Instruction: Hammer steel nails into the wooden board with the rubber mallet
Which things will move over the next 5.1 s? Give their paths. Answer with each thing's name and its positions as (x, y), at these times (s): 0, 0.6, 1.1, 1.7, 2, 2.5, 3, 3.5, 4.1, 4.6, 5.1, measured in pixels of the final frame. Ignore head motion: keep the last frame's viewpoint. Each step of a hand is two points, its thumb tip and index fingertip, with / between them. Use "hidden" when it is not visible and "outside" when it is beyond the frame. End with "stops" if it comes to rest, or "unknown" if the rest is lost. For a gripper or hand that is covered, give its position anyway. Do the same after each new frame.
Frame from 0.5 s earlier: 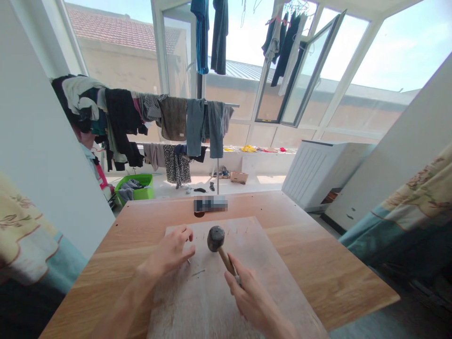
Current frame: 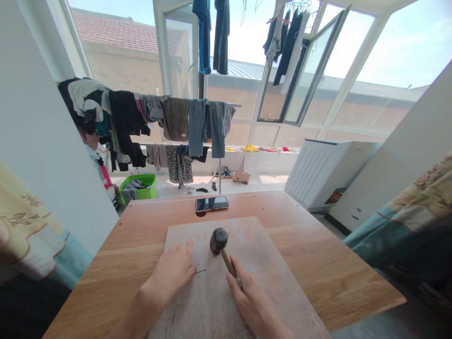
rubber mallet with wooden handle: (224, 252) (226, 251) (227, 250) (227, 250) (227, 250) (228, 251) (224, 243) (213, 241) (225, 254) (223, 251) (201, 240)
steel nail: hidden hidden (207, 234) (199, 235) (195, 236) (197, 235) (199, 234) (199, 236) (198, 236) (198, 236) hidden
steel nail: (201, 271) (201, 271) (201, 271) (201, 271) (201, 271) (201, 271) (201, 271) (201, 271) (202, 254) (188, 237) (188, 239)
left hand: (187, 262)/(191, 252) (194, 238)/(195, 238) (201, 237)/(210, 230) (187, 239)/(190, 241) (187, 238)/(191, 240) unknown
right hand: (231, 274)/(229, 258) (232, 271)/(229, 258) (231, 270)/(229, 258) (231, 269)/(228, 258) (230, 270)/(228, 259) (231, 270)/(227, 260) (226, 262)/(223, 249) (216, 259)/(216, 246) (231, 277)/(227, 261) (226, 273)/(224, 259) (199, 256)/(199, 245)

